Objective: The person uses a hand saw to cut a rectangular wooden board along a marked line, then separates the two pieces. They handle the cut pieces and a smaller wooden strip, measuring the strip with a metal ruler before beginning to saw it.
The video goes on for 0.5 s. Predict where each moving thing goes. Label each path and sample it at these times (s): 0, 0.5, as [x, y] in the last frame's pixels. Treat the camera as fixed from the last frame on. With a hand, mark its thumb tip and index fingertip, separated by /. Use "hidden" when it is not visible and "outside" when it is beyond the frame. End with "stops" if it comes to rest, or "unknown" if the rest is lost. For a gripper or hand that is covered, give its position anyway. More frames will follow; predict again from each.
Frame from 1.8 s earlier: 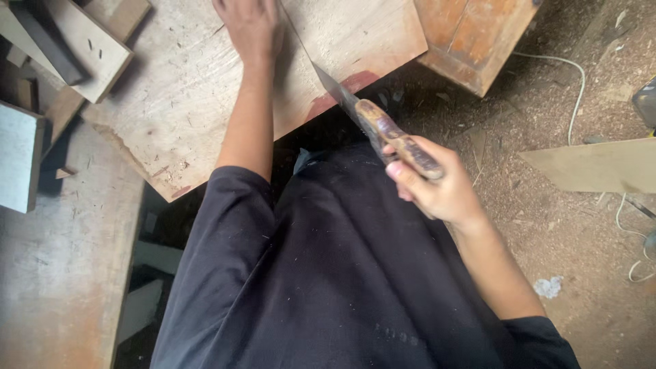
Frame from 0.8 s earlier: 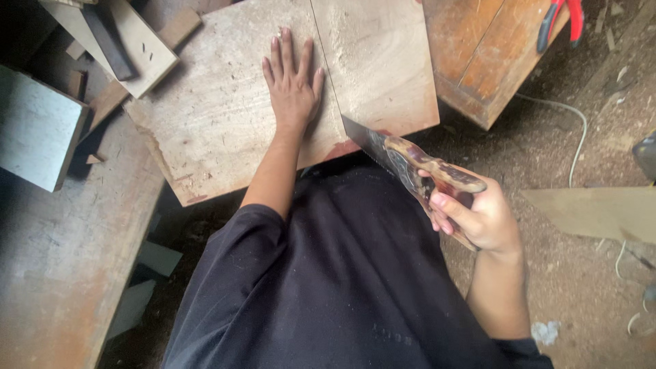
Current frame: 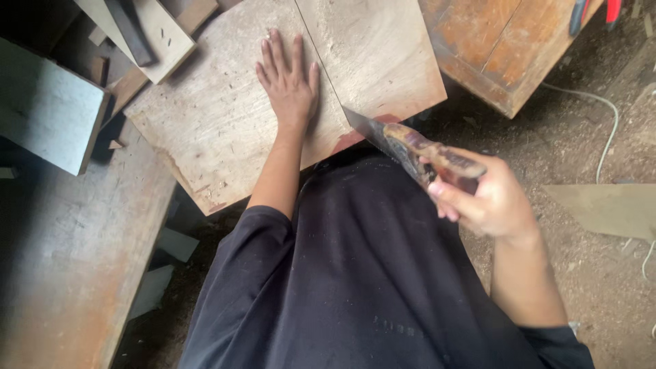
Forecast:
hand saw with wooden handle: [395, 146] [365, 139]
right hand: [426, 187]/[417, 167] [389, 171]/[384, 160]

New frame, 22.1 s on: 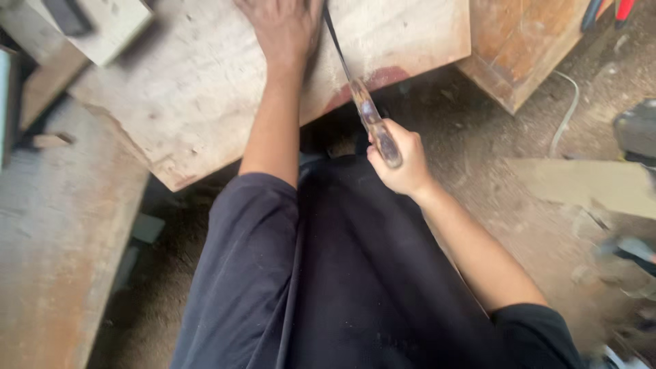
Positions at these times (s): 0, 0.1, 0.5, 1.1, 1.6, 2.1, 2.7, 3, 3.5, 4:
hand saw with wooden handle: [358, 94] [357, 99] [405, 165] [350, 88] [361, 105] [415, 68] outside outside outside outside
smaller rectangular wooden board piece with red stain: [400, 31] [400, 31] [400, 31] [400, 31] [400, 31] [400, 31] outside outside outside outside
right hand: [369, 152]/[370, 144] [373, 147]/[375, 140] [447, 258]/[449, 251] [364, 143]/[366, 137] [390, 166]/[392, 160] [459, 148]/[461, 137] [596, 83]/[608, 59] [601, 3]/outside outside outside

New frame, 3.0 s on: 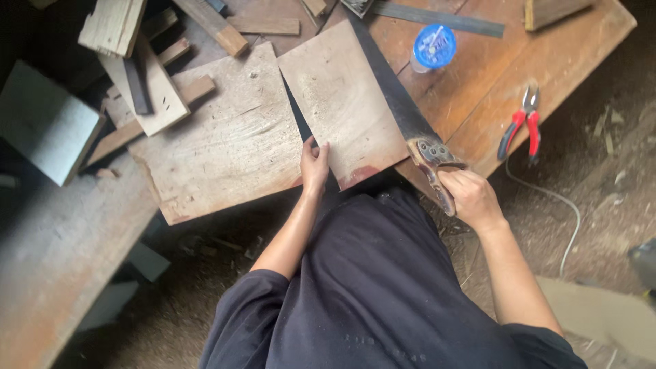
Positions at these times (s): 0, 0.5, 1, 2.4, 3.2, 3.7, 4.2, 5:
hand saw with wooden handle: [407, 115] [401, 88] [389, 68] stops
smaller rectangular wooden board piece with red stain: [343, 103] [326, 113] [340, 112] [220, 148] [240, 126] [256, 104] [257, 95] [258, 101]
left hand: [327, 143]/[318, 136] [302, 151]/[299, 144] [301, 152]/[297, 142] [208, 180]/[206, 166] [214, 159]/[221, 148] [223, 146]/[227, 140] [225, 149]/[224, 144] [232, 149]/[230, 142]
right hand: [444, 186]/[441, 174] [446, 160]/[434, 148] [401, 131]/[397, 107] [324, 173]/[312, 127] [340, 123]/[332, 117] [342, 101]/[336, 105] [340, 109]/[336, 117] [339, 103]/[333, 109]

